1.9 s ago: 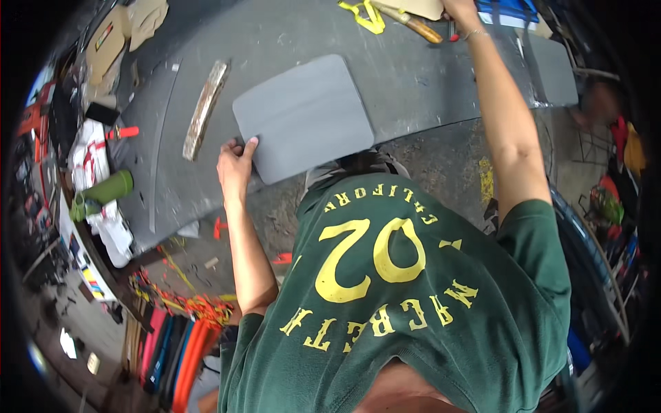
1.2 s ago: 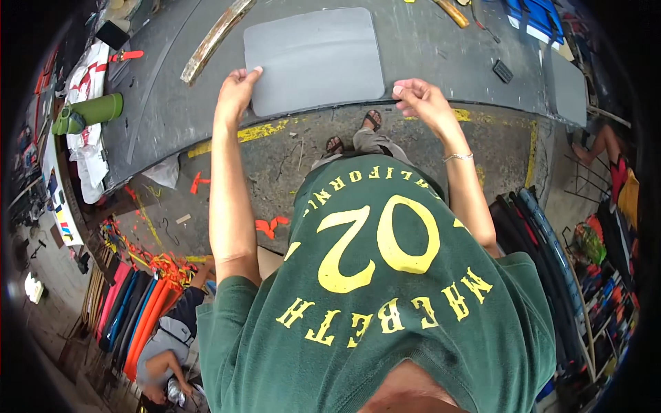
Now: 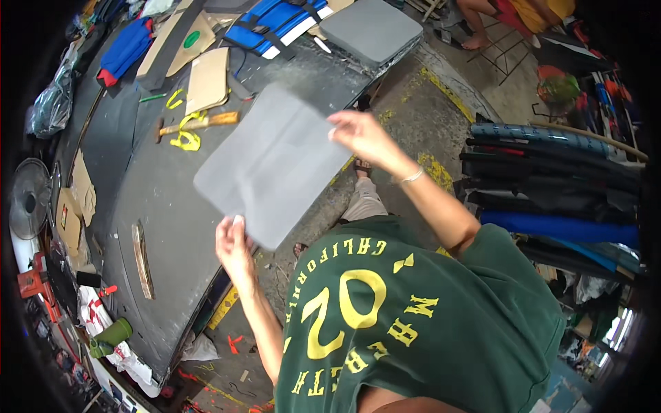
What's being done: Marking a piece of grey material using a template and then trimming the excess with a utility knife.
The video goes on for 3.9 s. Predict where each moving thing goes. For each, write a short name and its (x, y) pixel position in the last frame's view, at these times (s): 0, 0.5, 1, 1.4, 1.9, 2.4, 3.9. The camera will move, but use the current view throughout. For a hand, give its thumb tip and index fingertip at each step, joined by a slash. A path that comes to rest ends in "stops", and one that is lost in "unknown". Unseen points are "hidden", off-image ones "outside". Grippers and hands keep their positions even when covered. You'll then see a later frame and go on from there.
grey rounded sheet: (273, 165) (366, 18) (357, 33) (357, 35) (358, 34) (357, 36) (363, 28)
left hand: (241, 217)/(235, 216) (343, 31)/(337, 35) (333, 44)/(331, 53) (333, 50)/(327, 59) (337, 53)/(327, 62) (344, 52)/(334, 55) (230, 22)/(229, 17)
right hand: (333, 136)/(331, 121) (407, 3)/(402, 4) (392, 21)/(390, 16) (393, 24)/(390, 20) (394, 22)/(392, 20) (398, 23)/(396, 22) (382, 110)/(375, 88)

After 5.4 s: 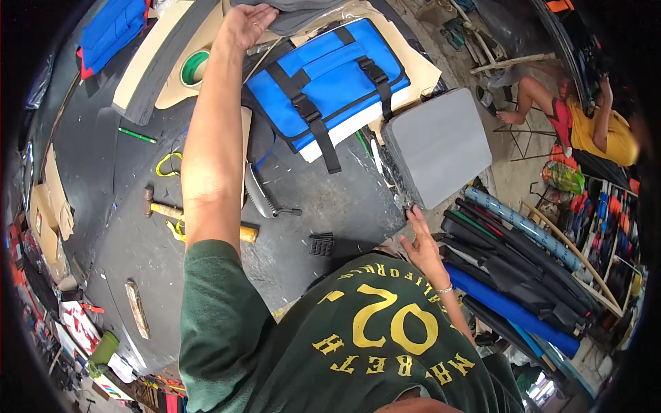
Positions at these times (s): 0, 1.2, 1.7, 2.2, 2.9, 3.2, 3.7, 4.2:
grey rounded sheet: (302, 9) (242, 107) (312, 322) (227, 349) (191, 331) (193, 334) (193, 326) (200, 299)
left hand: (246, 2)/(262, 9) (180, 156)/(169, 141) (276, 318)/(265, 303) (210, 341)/(198, 332) (189, 327)/(179, 323) (190, 330)/(180, 325) (183, 325)/(170, 316) (178, 304)/(180, 298)
right hand: (405, 239)/(412, 211) (403, 247)/(394, 229) (349, 304)/(349, 287) (270, 340)/(276, 329) (226, 303)/(227, 285) (227, 312)/(226, 299) (211, 298)/(212, 279) (229, 264)/(236, 242)

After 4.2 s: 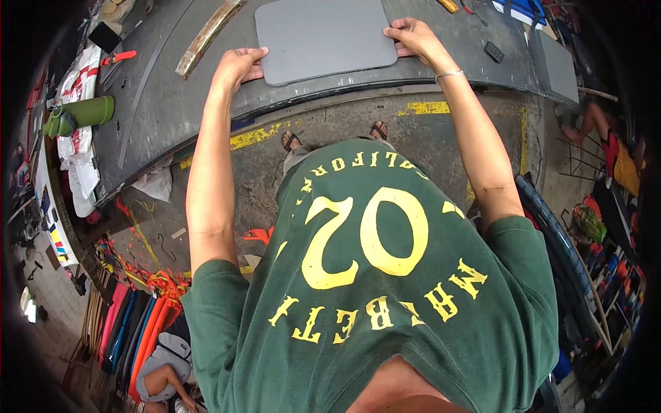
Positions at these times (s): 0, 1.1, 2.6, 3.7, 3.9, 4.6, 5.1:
grey rounded sheet: (325, 37) (328, 49) (328, 40) (336, 52) (334, 51) (333, 46) (338, 36)
left hand: (271, 48)/(267, 55) (274, 57)/(267, 65) (250, 52)/(243, 58) (276, 45)/(270, 48) (273, 45)/(271, 47) (323, 90)/(322, 82) (327, 90)/(327, 82)
right hand: (385, 30)/(394, 27) (392, 39)/(396, 37) (377, 34)/(381, 30) (399, 33)/(404, 30) (398, 30)/(403, 27) (315, 2)/outside (315, 4)/outside

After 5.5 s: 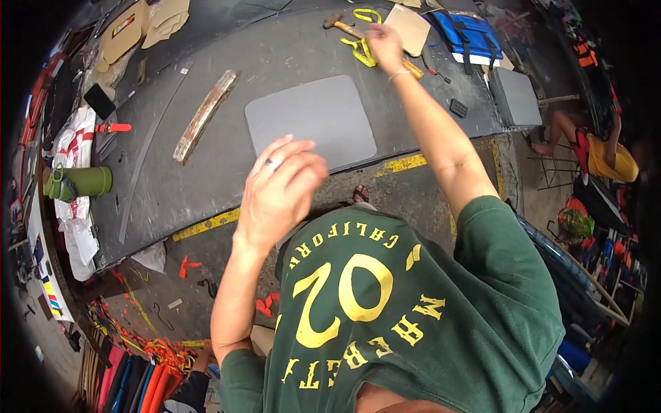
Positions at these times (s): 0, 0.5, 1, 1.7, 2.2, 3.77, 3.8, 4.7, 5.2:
tan cardboard template: (409, 28) (401, 37) (411, 18) (334, 99) (310, 120) (304, 134) (306, 134) (309, 140) (309, 143)
left hand: (314, 177)/(321, 175) (443, 295)/(424, 232) (292, 191)/(300, 169) (317, 109)/(284, 91) (257, 133)/(261, 117) (277, 149)/(255, 129) (279, 150)/(256, 128) unknown
right hand: (372, 32)/(374, 28) (423, 46)/(423, 56) (421, 32)/(420, 35) (320, 137)/(330, 138) (366, 124)/(367, 120) (367, 137)/(369, 123) stops

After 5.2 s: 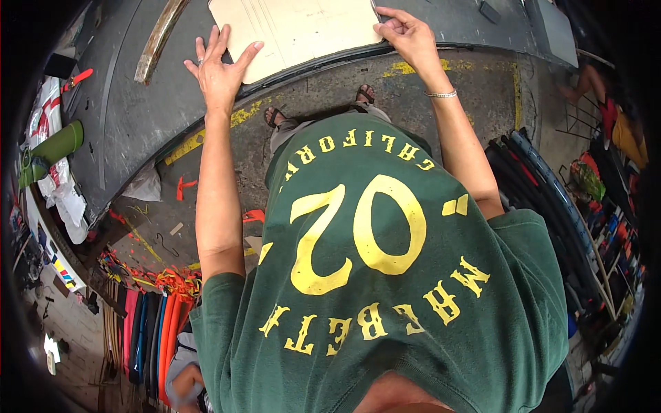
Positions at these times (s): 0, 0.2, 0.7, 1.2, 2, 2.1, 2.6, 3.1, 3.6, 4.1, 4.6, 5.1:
tan cardboard template: (297, 31) (297, 29) (301, 12) (290, 16) (300, 18) (304, 19) (300, 25) (305, 18) (307, 9) (287, 17) stops
right hand: (380, 27)/(381, 11) (381, 26)/(382, 11) (354, 0)/outside outside outside outside (367, 2)/outside (363, 3)/outside (354, 1)/outside outside stops

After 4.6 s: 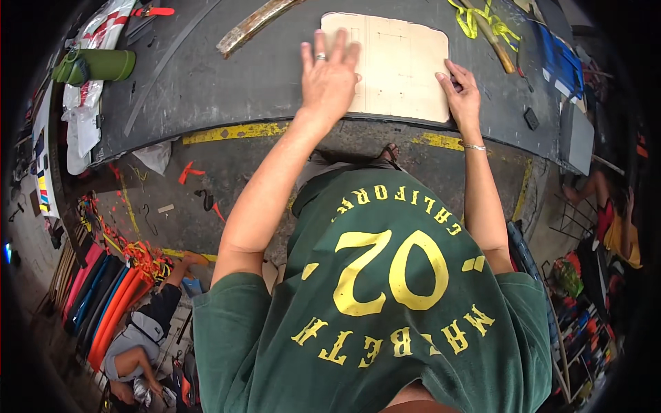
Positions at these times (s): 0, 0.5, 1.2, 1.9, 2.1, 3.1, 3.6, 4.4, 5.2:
tan cardboard template: (387, 67) (385, 67) (398, 65) (396, 70) (402, 73) stops
rusty flat metal bar: (255, 23) (255, 23) (255, 23) (255, 23) (255, 23) (285, 3) (367, 62) (375, 60) (375, 60)
left hand: (364, 76)/(356, 44) (396, 80)/(389, 55) (389, 83)/(378, 54) (395, 88)/(391, 61) (382, 41)/(379, 21) (274, 31)/(255, 22) (341, 81)/(330, 59) (228, 121)/(218, 106) (256, 232)/(252, 228)
right hand: (440, 75)/(448, 61) (440, 74)/(448, 59) (441, 100)/(447, 93) (400, 54)/(399, 40) (402, 60)/(405, 44) (405, 60)/(404, 45) (413, 54)/(423, 30) (497, 85)/(501, 80) (521, 55)/(532, 59)

